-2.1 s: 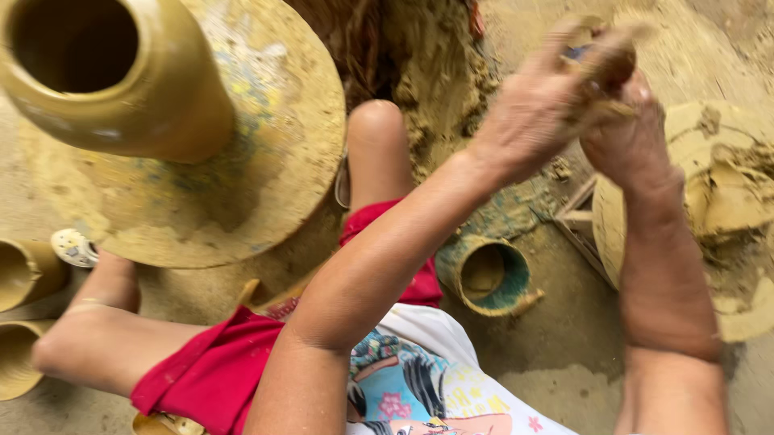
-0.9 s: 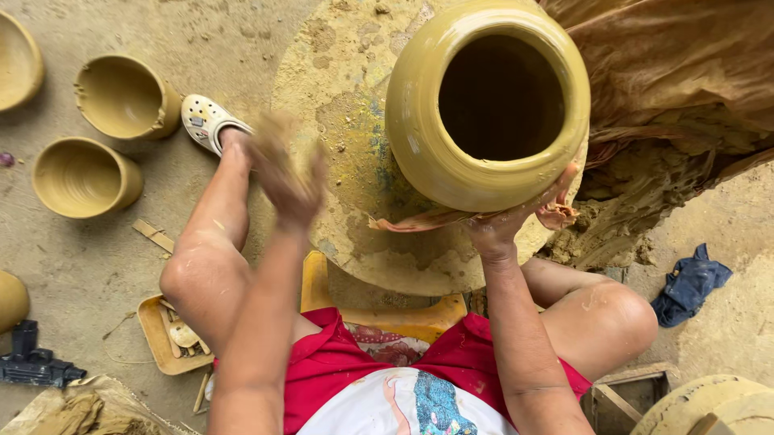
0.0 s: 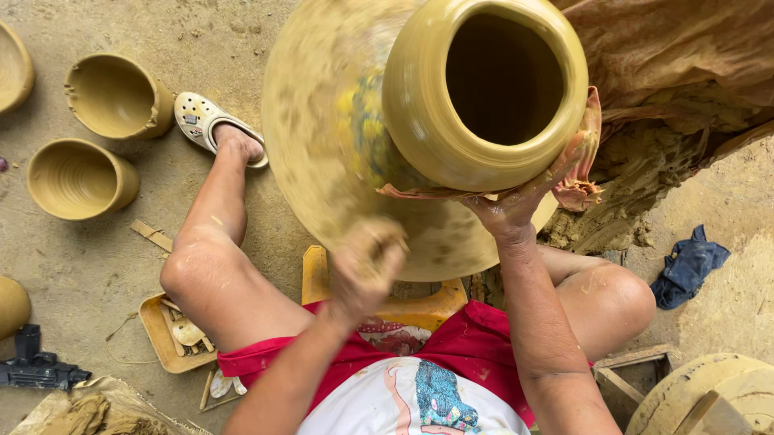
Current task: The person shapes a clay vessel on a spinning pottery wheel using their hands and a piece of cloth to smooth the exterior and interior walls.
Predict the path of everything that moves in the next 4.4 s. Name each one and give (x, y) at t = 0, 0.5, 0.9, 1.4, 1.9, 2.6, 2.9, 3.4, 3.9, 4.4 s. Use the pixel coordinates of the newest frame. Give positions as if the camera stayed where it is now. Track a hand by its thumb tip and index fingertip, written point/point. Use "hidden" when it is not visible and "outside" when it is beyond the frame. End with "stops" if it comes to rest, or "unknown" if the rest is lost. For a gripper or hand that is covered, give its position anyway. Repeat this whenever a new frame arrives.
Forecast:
clay-stained pink cloth: (573, 181) (589, 168) (593, 154) (603, 150) (602, 145) (607, 141) (610, 135) (612, 135) stops
tall clay vessel: (485, 94) (490, 92) (496, 83) (503, 86) (504, 84) (511, 84) (512, 81) (520, 82) (527, 83) (551, 79)
left hand: (394, 247)/(397, 235) (313, 63)/(275, 40) (411, 288)/(408, 280) (433, 167)/(404, 96) (429, 159)/(403, 93) (418, 149)/(396, 87) (412, 146)/(395, 86) stops
right hand: (453, 200)/(579, 153) (466, 207)/(583, 139) (464, 203)/(576, 115) (469, 200)/(587, 112) (468, 201)/(582, 108) (471, 199)/(587, 105) (472, 195)/(590, 95) (475, 196)/(589, 94) (474, 197)/(590, 88) (476, 192)/(586, 84)

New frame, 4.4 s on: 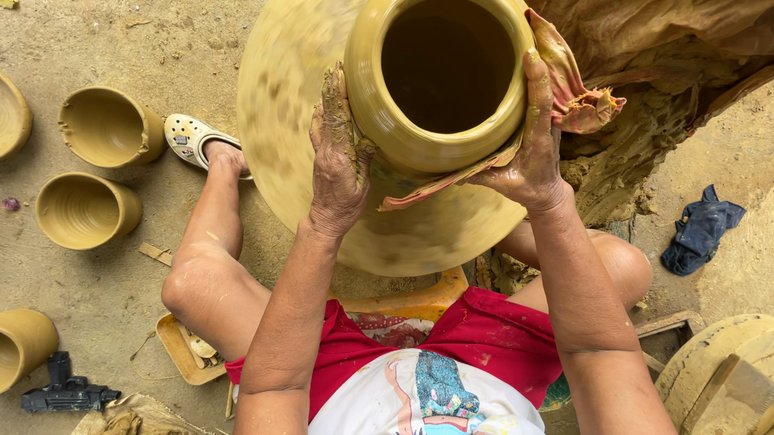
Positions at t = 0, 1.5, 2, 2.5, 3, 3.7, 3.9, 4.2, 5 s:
clay-stained pink cloth: (573, 101) (577, 97) (584, 92) (579, 92) stops

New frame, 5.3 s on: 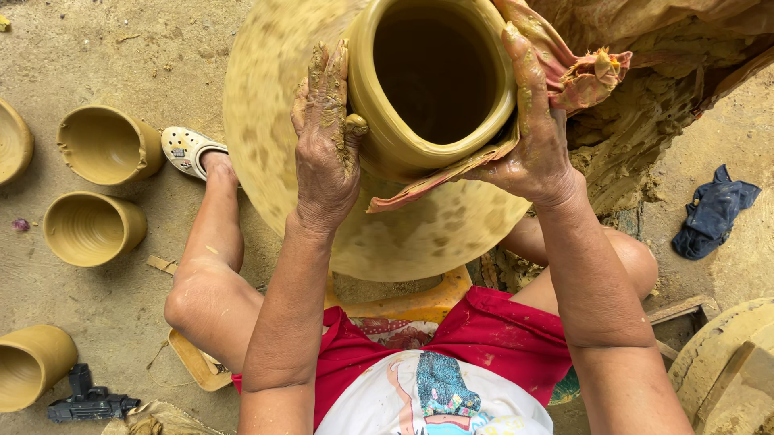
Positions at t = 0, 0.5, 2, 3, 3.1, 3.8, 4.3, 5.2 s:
clay-stained pink cloth: (568, 73) (571, 71) (569, 70) (571, 62) (575, 56) (574, 52) stops
right hand: (437, 169)/(518, 43) (438, 166)/(518, 32) (435, 169)/(508, 34) (452, 175)/(516, 31) (453, 172)/(519, 28) (449, 163)/(515, 24) (440, 167)/(502, 23) (441, 155)/(504, 21)

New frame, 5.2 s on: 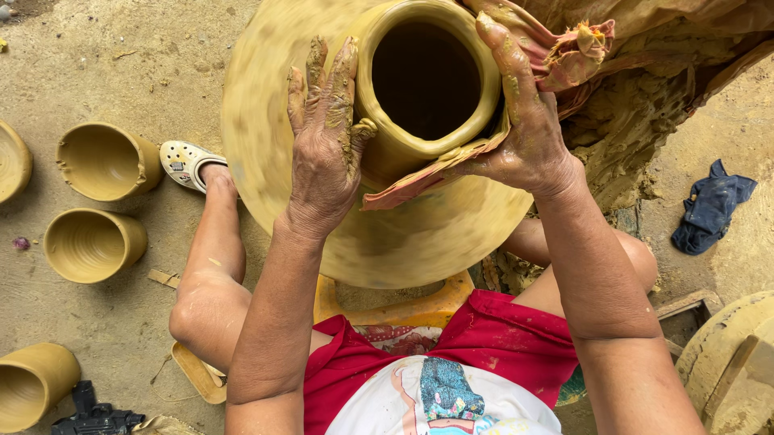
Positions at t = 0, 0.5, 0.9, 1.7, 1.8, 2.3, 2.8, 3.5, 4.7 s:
clay-stained pink cloth: (559, 53) (553, 52) (548, 52) (537, 50) (538, 50) (543, 48) (543, 44) (539, 48) outside
round pottery wheel: (381, 138) (381, 138) (381, 138) (381, 138) (381, 138) (381, 138) (381, 138) (381, 138) (359, 143)
tall clay vessel: (423, 87) (420, 88) (420, 86) (414, 88) (415, 88) (419, 90) (418, 89) (417, 90) (378, 114)
right hand: (434, 161)/(489, 27) (430, 163)/(486, 33) (423, 170)/(477, 31) (422, 160)/(471, 31) (417, 160)/(470, 30) (420, 165)/(466, 35) (419, 158)/(470, 31) (420, 157)/(464, 36) (404, 75)/(406, 12)

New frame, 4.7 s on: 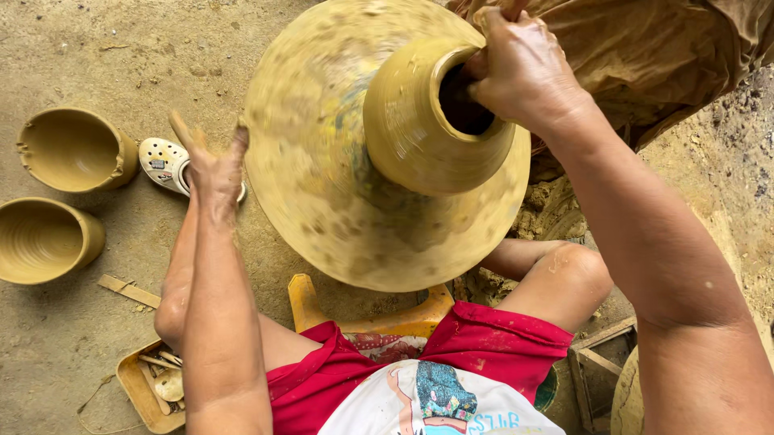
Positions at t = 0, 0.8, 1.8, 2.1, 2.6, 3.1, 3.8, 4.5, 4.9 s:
left hand: (255, 132)/(174, 120) (431, 317)/(423, 297) (427, 314)/(422, 295) (427, 315)/(421, 297) (431, 318)/(425, 297) (322, 206)/(296, 218) (422, 307)/(416, 290) stops
right hand: (472, 86)/(485, 36) (502, 58)/(505, 31) (503, 56)/(509, 40) (503, 57)/(510, 34) (503, 62)/(508, 44) (497, 58)/(499, 41) (496, 68)/(500, 47) stops

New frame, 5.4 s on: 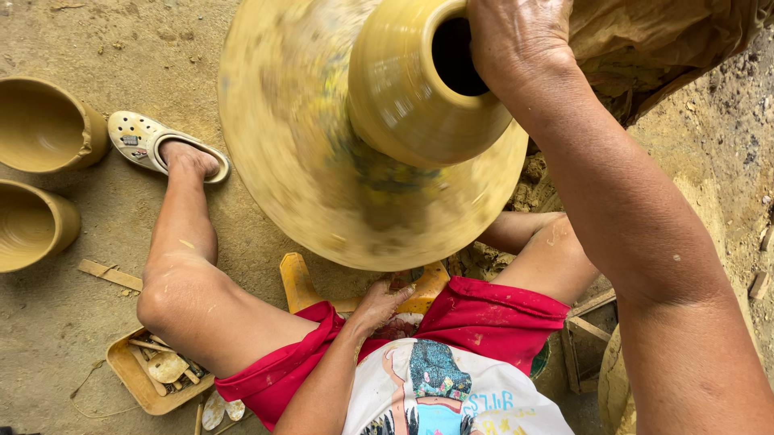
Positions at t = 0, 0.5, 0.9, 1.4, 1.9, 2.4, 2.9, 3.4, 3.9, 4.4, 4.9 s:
tall clay vessel: (429, 80) (433, 78) (430, 75) (429, 75) (432, 78) (432, 76) (432, 78) (430, 73) (438, 74) (445, 73) (444, 72)
left hand: (414, 288)/(407, 271) (414, 287)/(403, 270) (410, 283)/(412, 267) (372, 255)/(359, 262) (412, 291)/(404, 275) (408, 287)/(398, 270) (411, 285)/(403, 268) (410, 282)/(404, 266) (414, 282)/(407, 268) (418, 282)/(411, 265) (418, 284)/(405, 280)
right hand: (494, 32)/(497, 13) (497, 36)/(501, 21) (498, 37)/(502, 19) (494, 33)/(496, 15) (496, 40)/(500, 27) (493, 45)/(499, 26) (493, 43)/(498, 27) (491, 41)/(494, 22) (498, 37)/(512, 12) (516, 44)/(532, 11) (515, 54)/(548, 4)

